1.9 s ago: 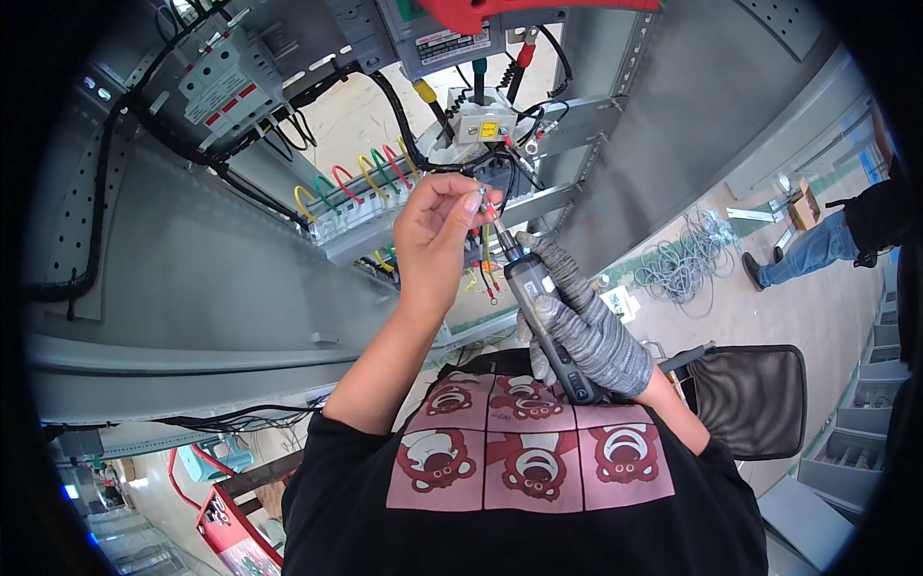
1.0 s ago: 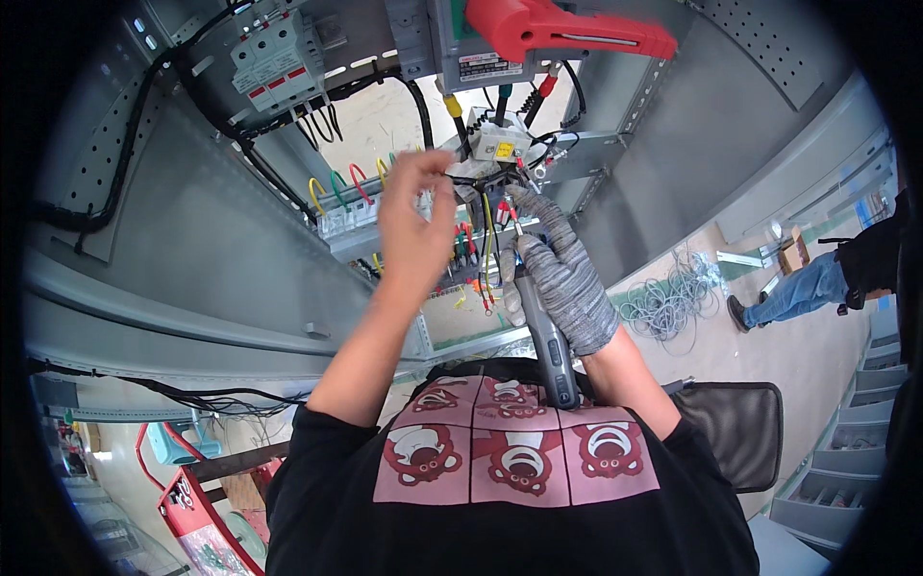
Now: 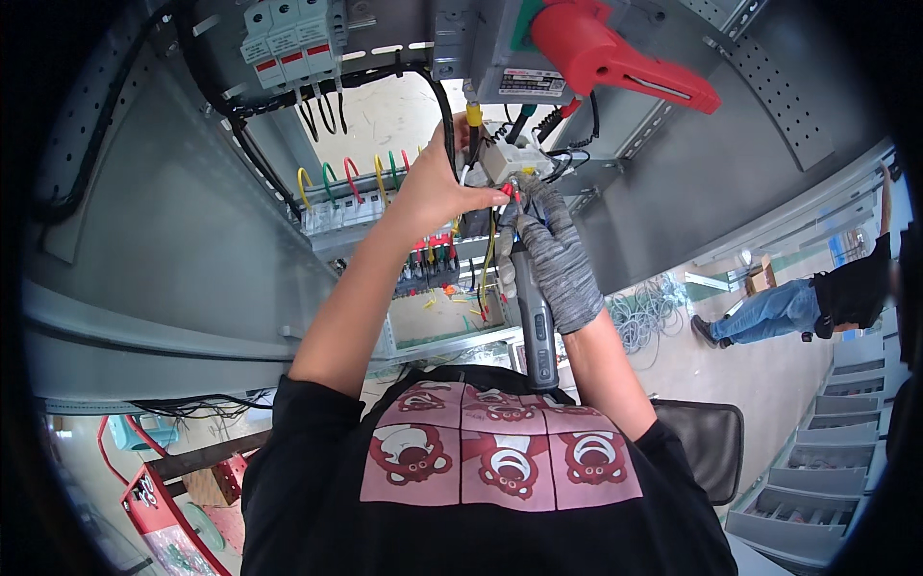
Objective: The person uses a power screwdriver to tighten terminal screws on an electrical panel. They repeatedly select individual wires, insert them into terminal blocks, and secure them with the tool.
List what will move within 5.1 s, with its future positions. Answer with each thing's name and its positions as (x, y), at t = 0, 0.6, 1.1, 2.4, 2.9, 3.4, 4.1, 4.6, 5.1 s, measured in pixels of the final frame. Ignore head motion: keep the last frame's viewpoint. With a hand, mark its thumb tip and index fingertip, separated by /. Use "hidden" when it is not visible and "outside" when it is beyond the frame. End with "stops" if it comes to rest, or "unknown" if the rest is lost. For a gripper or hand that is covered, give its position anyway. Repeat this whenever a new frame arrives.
gray power screwdriver: (532, 308) (540, 303) (548, 294) (577, 276) stops
left hand: (507, 199)/(474, 118) (515, 198)/(471, 125) (519, 198)/(463, 129) (510, 189)/(481, 134) (512, 193)/(479, 135) (514, 192)/(479, 136) (513, 193)/(478, 132) (514, 191)/(472, 130) (498, 208)/(489, 191)
right hand: (519, 218)/(518, 180) (524, 218)/(521, 184) (523, 222)/(516, 193) (602, 266)/(558, 263) (589, 273)/(551, 262) (589, 276)/(551, 257) (586, 277)/(551, 255) (581, 280)/(550, 255) (583, 271)/(553, 270)

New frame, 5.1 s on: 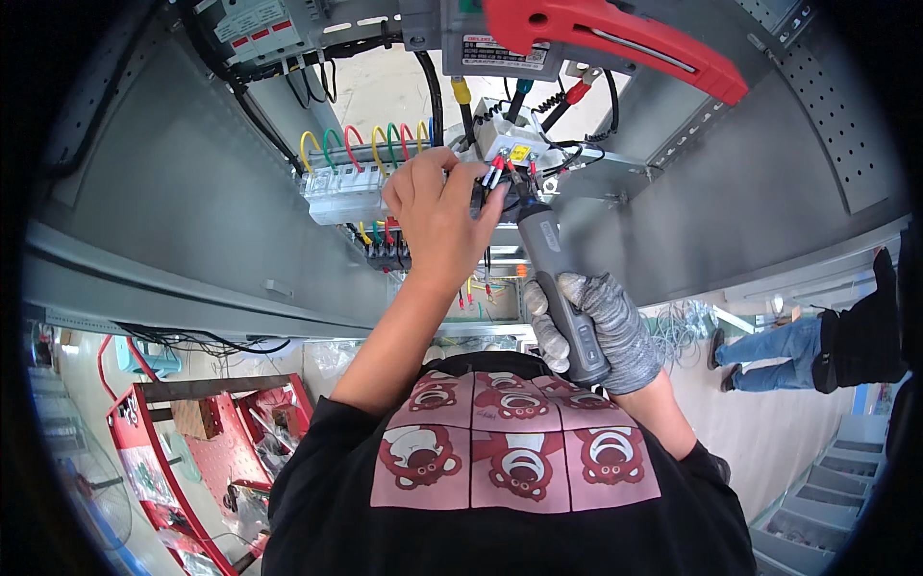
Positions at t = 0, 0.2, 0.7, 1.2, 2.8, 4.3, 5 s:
gray power screwdriver: (555, 279) (560, 277) (560, 272) (562, 270) (539, 276) (519, 288) (519, 283)
left hand: (495, 195)/(484, 175) (496, 188)/(492, 176) (481, 188)/(472, 185) (478, 183)/(462, 182) (488, 178)/(480, 151) (492, 185)/(493, 173) (490, 187)/(495, 173)
right hand: (565, 280)/(536, 271) (565, 275)/(541, 272) (572, 266)/(539, 277) (573, 259)/(544, 288) (548, 276)/(520, 271) (509, 301)/(517, 259) (499, 303)/(527, 253)

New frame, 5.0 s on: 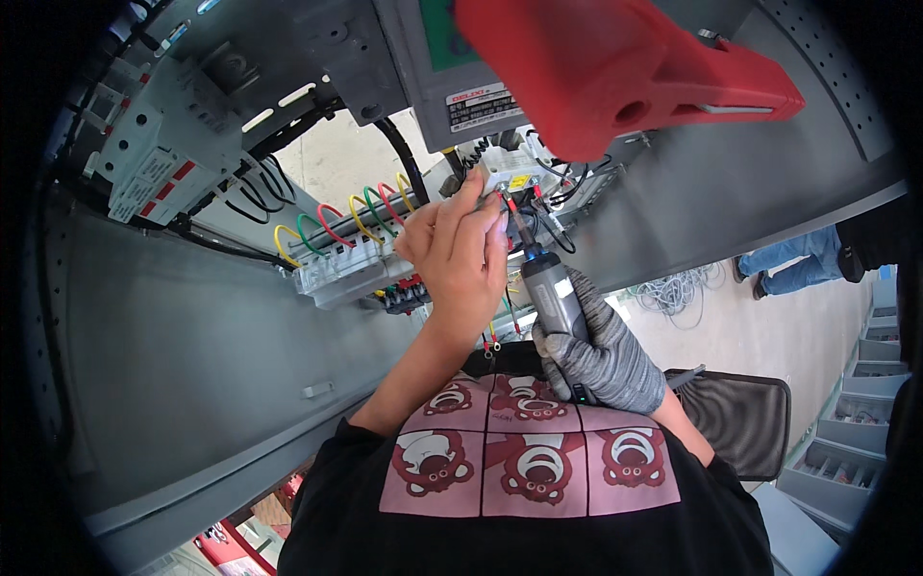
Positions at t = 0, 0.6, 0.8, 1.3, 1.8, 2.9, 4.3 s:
gray power screwdriver: (558, 312) (552, 309) (545, 307) (603, 373) (609, 447) (628, 390) (536, 337)
black wire with white sleeve and red lug: (503, 206) (500, 203) (496, 197) (498, 220) hidden (487, 218) (487, 218)
left hand: (495, 222)/(497, 207) (495, 221)/(494, 206) (496, 217)/(493, 201) (499, 221)/(487, 209) (466, 229)/(462, 217) (488, 391)/(493, 384) (454, 232)/(453, 193)
right hand: (548, 345)/(553, 274) (543, 344)/(554, 274) (533, 335)/(551, 260) (584, 401)/(606, 356) (606, 447)/(607, 436) (616, 399)/(618, 393) (524, 368)/(541, 309)

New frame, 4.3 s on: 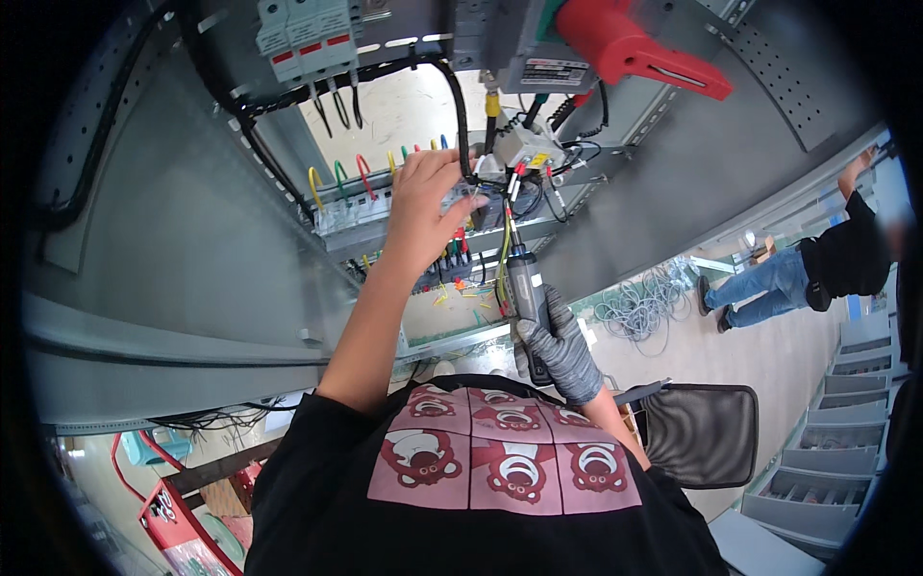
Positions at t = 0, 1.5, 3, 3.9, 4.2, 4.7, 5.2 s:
gray power screwdriver: (529, 302) (569, 228) (539, 291) (539, 289) (542, 285) (540, 288) (535, 290)
left hand: (470, 197)/(477, 162) (468, 215)/(473, 175) (485, 178)/(485, 187) stops
right hand: (519, 325)/(533, 282) (540, 247)/(558, 215) (533, 303)/(526, 282) (531, 299)/(531, 279) (532, 300)/(534, 279) (530, 308)/(535, 275) (522, 308)/(526, 280)

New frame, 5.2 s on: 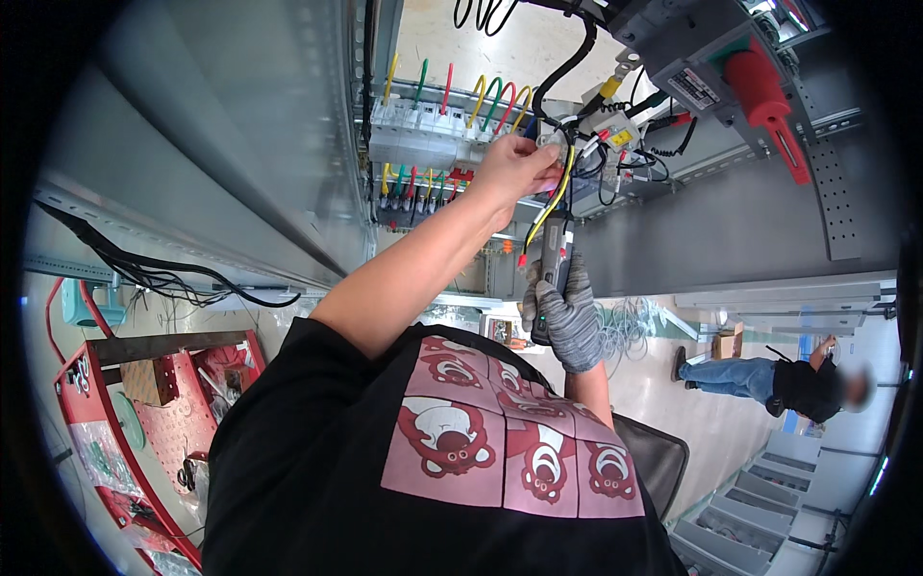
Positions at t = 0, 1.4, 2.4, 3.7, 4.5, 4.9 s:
gray power screwdriver: (554, 268) (515, 307) (589, 304) (565, 253) (596, 274) (599, 263)
clear plastic terminal cover: (549, 145) (479, 212) (626, 182) (555, 131) (601, 137) (599, 138)
left hand: (558, 148)/(546, 151) (462, 202)/(469, 198) (617, 172)/(618, 163) (549, 124)/(549, 115) (601, 132)/(592, 111) (596, 131)/(588, 124)
right hand: (536, 280)/(547, 256) (515, 330)/(518, 281) (599, 330)/(585, 277) (564, 291)/(572, 235) (606, 280)/(589, 236) (607, 270)/(588, 236)

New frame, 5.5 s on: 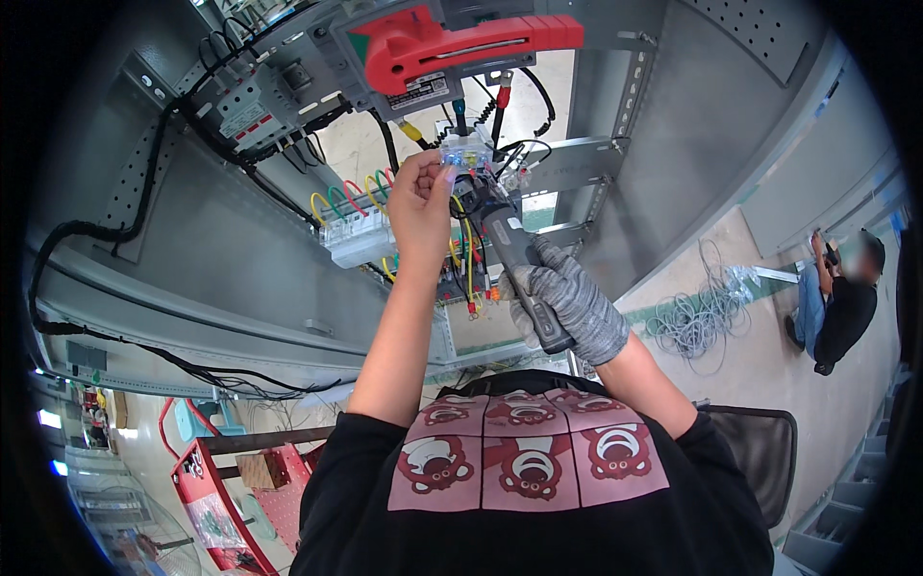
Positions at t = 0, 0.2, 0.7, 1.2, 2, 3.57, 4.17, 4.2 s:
clear plastic terminal cover: (461, 158) (464, 156) (469, 155) (468, 157) (476, 156) (482, 161) stops
left hand: (452, 171)/(445, 160) (453, 168)/(444, 157) (452, 173)/(445, 151) (460, 175)/(446, 154) (464, 171)/(457, 150) (479, 179)/(452, 120) stops
right hand: (519, 272)/(507, 240) (515, 268)/(504, 238) (515, 271)/(504, 246) (516, 271)/(501, 257) (537, 240)/(492, 241) (518, 262)/(502, 249) stops

